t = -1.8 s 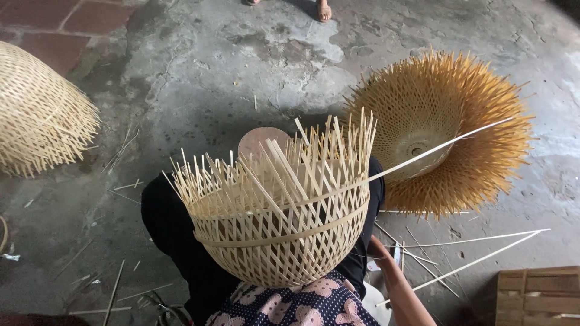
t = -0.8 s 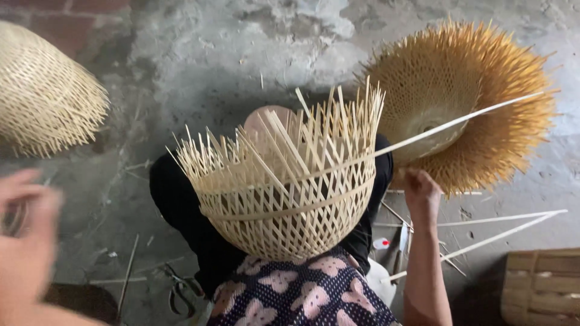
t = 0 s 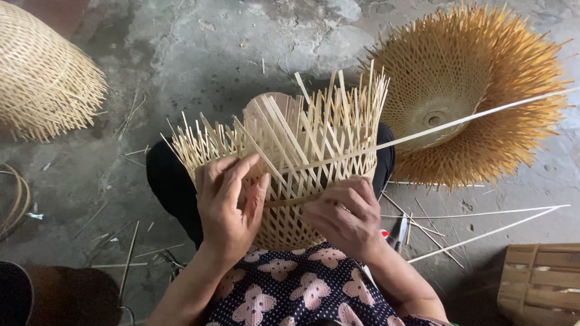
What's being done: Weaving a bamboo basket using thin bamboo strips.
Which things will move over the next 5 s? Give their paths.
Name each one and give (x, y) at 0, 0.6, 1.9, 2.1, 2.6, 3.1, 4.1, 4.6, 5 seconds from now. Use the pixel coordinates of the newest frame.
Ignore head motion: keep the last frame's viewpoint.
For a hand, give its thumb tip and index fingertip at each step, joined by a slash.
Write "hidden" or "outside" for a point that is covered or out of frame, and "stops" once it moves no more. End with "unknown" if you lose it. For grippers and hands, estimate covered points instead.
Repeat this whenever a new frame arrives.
pale unfinished bamboo basket: (284, 174) (281, 171) (281, 172) (281, 171) (280, 170) (279, 172) (279, 174) (277, 175) (272, 176)
long thin bamboo weaving strip: (453, 122) (441, 127) (438, 132) (437, 134) (437, 131) (444, 127) (381, 217) (341, 252) (427, 157)
left hand: (269, 178)/(252, 157) (284, 169)/(272, 167) (284, 170)/(265, 173) (283, 167)/(267, 171) (283, 167)/(266, 169) (284, 173)/(253, 147) (299, 173)/(289, 172) (296, 172)/(290, 169) (296, 172)/(291, 165)
right hand: (301, 217)/(307, 206) (298, 202)/(308, 188) (299, 207)/(311, 197) (300, 206)/(306, 199) (307, 194)/(309, 197) (365, 164)/(366, 163) (307, 164)/(314, 147) (314, 161)/(316, 154) (312, 182)/(318, 173)

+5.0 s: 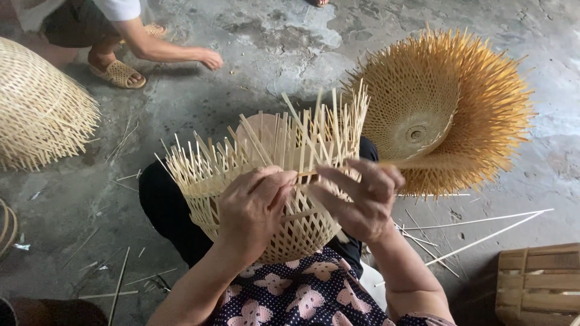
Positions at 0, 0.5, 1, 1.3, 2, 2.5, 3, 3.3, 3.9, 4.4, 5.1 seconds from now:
long thin bamboo weaving strip: (412, 165) (399, 122) (365, 136) (368, 136) (370, 136) (369, 136) (370, 135) (370, 135) (373, 136) stops
left hand: (292, 183)/(287, 177) (276, 184)/(270, 178) (249, 190)/(240, 184) (260, 178)/(245, 159) (258, 176)/(250, 169) (271, 173)/(241, 131) (271, 176)/(264, 170) (279, 173)/(264, 146) (279, 163)/(250, 131) (274, 174)/(266, 172) (288, 179)/(281, 173)
right hand: (307, 192)/(312, 183) (318, 165)/(334, 163) (320, 167)/(335, 166) (323, 167)/(335, 166) (321, 168)/(334, 167) (320, 167)/(334, 166) (320, 168)/(333, 166) (318, 169)/(332, 168) (315, 169)/(331, 168) stops

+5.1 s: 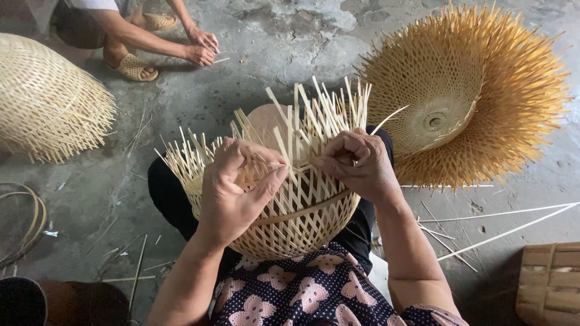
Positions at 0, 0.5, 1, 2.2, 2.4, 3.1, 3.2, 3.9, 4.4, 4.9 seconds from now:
long thin bamboo weaving strip: (381, 124) (377, 122) (379, 122) (375, 124) (400, 134) (435, 117) (444, 132) (402, 171) (395, 231) (410, 253)
left hand: (286, 171)/(278, 165) (289, 166)/(274, 167) (284, 166)/(272, 156) (286, 182)/(281, 163) (236, 191)/(224, 185) (166, 199)/(181, 172) (170, 202)/(190, 182) (279, 205)/(262, 189) (283, 195)/(276, 187) (282, 195)/(279, 191)
right hand: (315, 159)/(332, 160) (312, 159)/(328, 161) (311, 160)/(328, 162) (311, 157)/(329, 158) (320, 176)/(336, 164) (375, 153)/(360, 135) (378, 162)/(368, 139) (333, 170)/(338, 158) (290, 181)/(289, 133) (278, 183)/(281, 165)

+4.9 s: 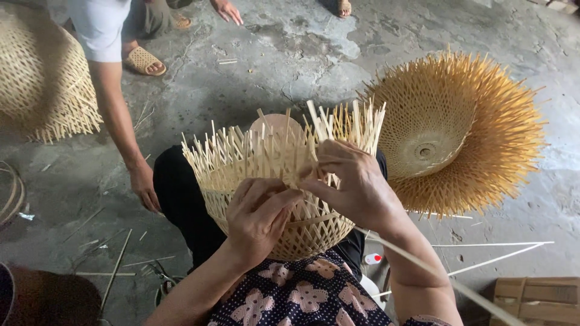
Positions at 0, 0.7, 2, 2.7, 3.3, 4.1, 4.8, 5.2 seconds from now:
long thin bamboo weaving strip: (417, 262) (440, 234) (375, 145) (382, 129) (384, 127) (385, 129) (387, 131) (386, 134)
left hand: (297, 198)/(297, 193) (295, 189)/(292, 182) (277, 200)/(271, 190) (292, 199)/(294, 188) (285, 179)/(253, 136) (301, 180)/(284, 149) (307, 185)/(298, 173) (309, 178)/(301, 164)
right hand: (299, 185)/(303, 169) (308, 198)/(317, 196) (336, 175)/(354, 175) (335, 175)/(352, 176) (334, 176)/(350, 178) (332, 176)/(349, 178) (329, 177)/(349, 178) (327, 179)/(346, 178)

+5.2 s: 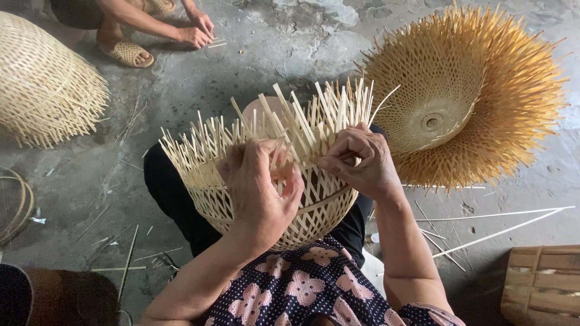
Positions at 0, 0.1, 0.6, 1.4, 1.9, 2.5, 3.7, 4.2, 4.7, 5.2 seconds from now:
long thin bamboo weaving strip: (377, 109) (376, 109) (376, 107) (385, 109) (454, 113) (453, 187) (456, 155) (449, 157) (424, 129) (442, 122)
left hand: (294, 165)/(281, 151) (291, 167)/(280, 153) (290, 162)/(269, 131) (303, 177)/(298, 159) (310, 185)/(301, 160) (311, 180)/(305, 173) (292, 174)/(290, 168) (306, 185)/(290, 156) (307, 176)/(302, 173) (301, 175)/(296, 175)
right hand: (315, 163)/(337, 161) (315, 163)/(336, 161) (313, 163)/(337, 161) (313, 166)/(332, 160) (355, 160)/(361, 150) (304, 162)/(311, 145) (313, 175)/(317, 159) (313, 166)/(316, 155) (337, 166)/(337, 165) (329, 165)/(336, 157)

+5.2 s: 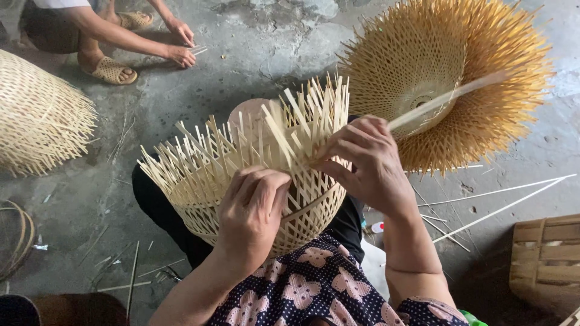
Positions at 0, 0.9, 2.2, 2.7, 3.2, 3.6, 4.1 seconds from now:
long thin bamboo weaving strip: (421, 110) (370, 112) (352, 112) (355, 111) (366, 102) (371, 102) (367, 119)
left hand: (287, 177)/(281, 178) (287, 186)/(289, 173) (261, 204)/(242, 197) (280, 202)/(278, 184) (158, 195)/(149, 182) (174, 191)/(182, 175) (169, 185)/(158, 178)
right hand: (312, 165)/(318, 156) (303, 178)/(305, 165) (308, 167)/(317, 159) (307, 170)/(316, 162) (306, 179)/(315, 171) (304, 179)/(319, 178) (302, 174)/(316, 172)

